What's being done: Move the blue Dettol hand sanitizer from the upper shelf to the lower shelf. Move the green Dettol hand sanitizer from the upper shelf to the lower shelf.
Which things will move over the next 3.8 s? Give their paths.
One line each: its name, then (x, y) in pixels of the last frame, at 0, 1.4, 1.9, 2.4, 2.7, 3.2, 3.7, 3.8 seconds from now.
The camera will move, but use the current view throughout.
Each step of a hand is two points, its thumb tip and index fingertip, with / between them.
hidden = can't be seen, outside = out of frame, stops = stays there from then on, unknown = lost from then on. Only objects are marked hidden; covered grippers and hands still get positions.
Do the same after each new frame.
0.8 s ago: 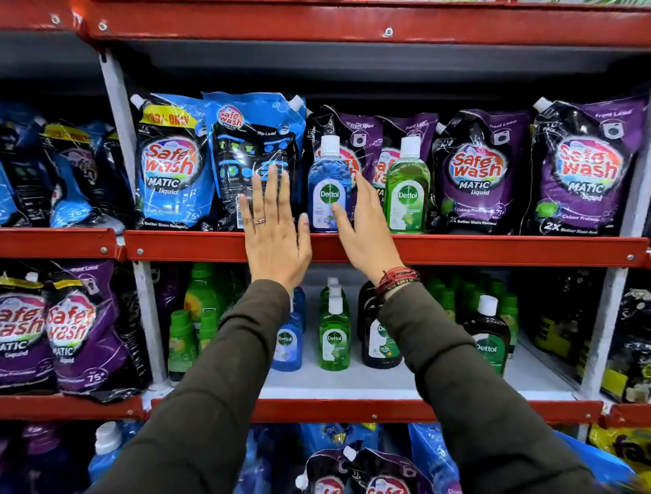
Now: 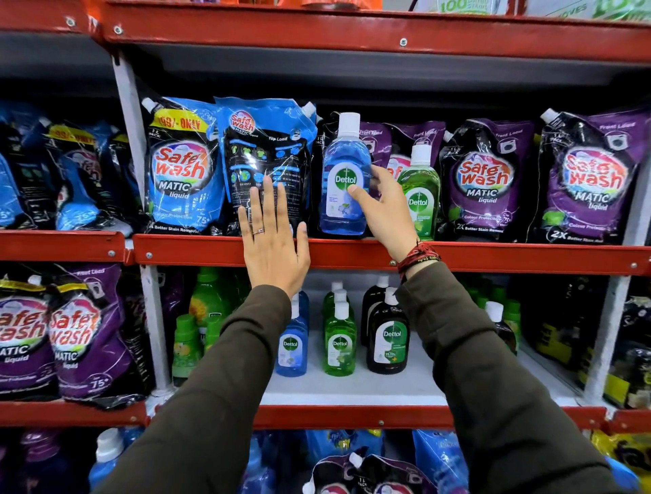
blue Dettol bottle: (345, 180) (283, 359) (281, 360) (298, 344) stops
green Dettol bottle: (419, 197) (419, 197) (419, 197) (419, 197) (419, 197) (416, 197) (418, 188) (418, 183)
left hand: (298, 224)/(273, 187) (263, 397)/(257, 377) (264, 396)/(256, 370) (311, 361)/(297, 324) (351, 291)/(340, 251) (366, 254)/(354, 218) stops
right hand: (352, 186)/(363, 166) (295, 367)/(301, 346) (291, 368)/(301, 345) (355, 331)/(359, 308) (397, 277)/(408, 251) (428, 201)/(444, 180) (436, 197)/(443, 174) (436, 190)/(443, 166)

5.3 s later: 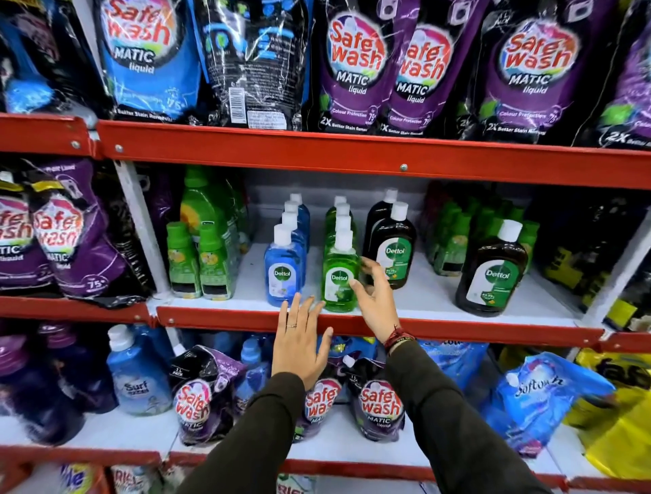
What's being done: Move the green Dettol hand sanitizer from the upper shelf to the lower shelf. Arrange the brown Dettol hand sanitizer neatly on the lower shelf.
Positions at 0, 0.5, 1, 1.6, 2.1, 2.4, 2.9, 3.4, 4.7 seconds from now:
brown Dettol bottle: (492, 272) (492, 272) (493, 273) (465, 269) (402, 268) stops
left hand: (329, 328)/(321, 306) (327, 329)/(319, 309) (327, 329)/(319, 310) (328, 328)/(318, 313) (326, 328)/(318, 311) (330, 325)/(322, 307) (390, 275)/(368, 264) (391, 277)/(373, 265) (329, 268)/(321, 257)
right hand: (353, 281)/(359, 261) (382, 275)/(392, 256) (481, 280)/(506, 276) (467, 281)/(481, 268) (408, 283)/(415, 266) (406, 283)/(415, 266) (426, 278)/(418, 271) (430, 278)/(416, 270) (358, 282)/(361, 272)

